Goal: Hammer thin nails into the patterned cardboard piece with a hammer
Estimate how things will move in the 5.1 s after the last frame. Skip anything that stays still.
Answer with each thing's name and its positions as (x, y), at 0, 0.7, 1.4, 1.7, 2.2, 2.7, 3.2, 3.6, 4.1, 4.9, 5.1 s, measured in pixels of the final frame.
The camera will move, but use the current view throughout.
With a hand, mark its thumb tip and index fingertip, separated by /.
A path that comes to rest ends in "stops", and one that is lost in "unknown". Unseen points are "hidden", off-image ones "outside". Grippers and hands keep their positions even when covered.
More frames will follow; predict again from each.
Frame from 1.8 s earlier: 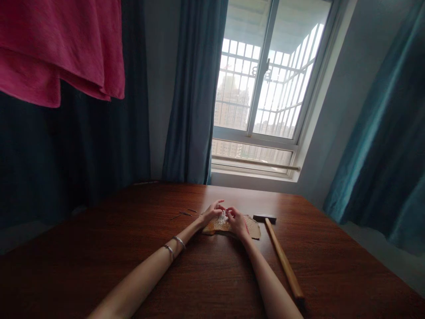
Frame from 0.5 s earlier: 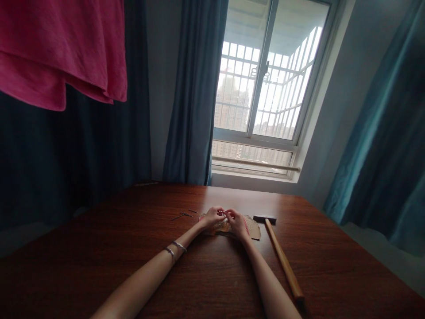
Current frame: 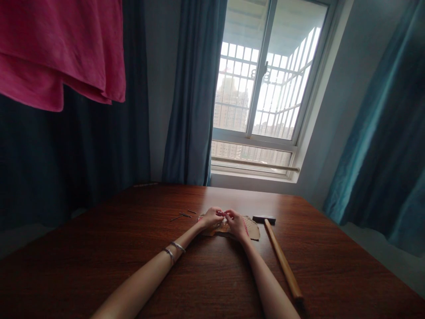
wooden-handled hammer: (277, 249) (277, 249) (274, 236) (248, 224) (239, 226) (238, 227) (237, 228) (237, 228) (237, 228) (266, 234) (279, 242)
right hand: (226, 214)/(224, 215) (282, 243)/(287, 239) (280, 254)/(282, 250) (260, 246)/(257, 238) (250, 248)/(247, 239) (250, 248)/(247, 240) (248, 247)/(246, 239) (248, 247)/(245, 238) (248, 247)/(245, 238) (274, 258)/(278, 256) (287, 266)/(290, 267)

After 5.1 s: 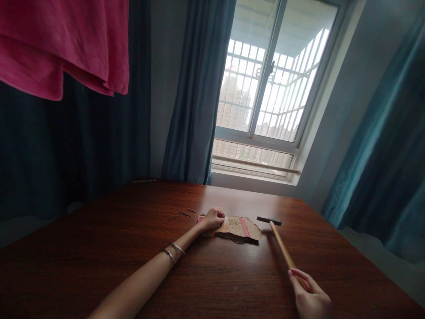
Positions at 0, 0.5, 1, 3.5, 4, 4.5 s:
left hand: (223, 220)/(223, 221) (223, 220)/(223, 221) (224, 220)/(226, 219) (188, 207)/(187, 207) (197, 211)/(193, 210) (194, 213)/(192, 211)
right hand: (290, 272)/(292, 273) (295, 275)/(298, 271) (278, 263)/(283, 252) (236, 230)/(236, 228) unknown

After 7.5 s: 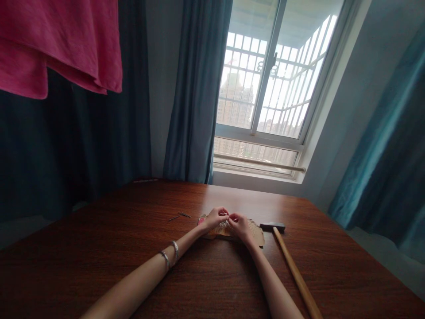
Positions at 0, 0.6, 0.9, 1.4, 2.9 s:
wooden-handled hammer: (287, 255) (287, 255) (287, 255) (287, 254) (242, 234)
right hand: (230, 218)/(228, 219) (240, 210)/(238, 208) (287, 239)/(287, 237) (298, 286)/(298, 284) (252, 262)/(247, 256)

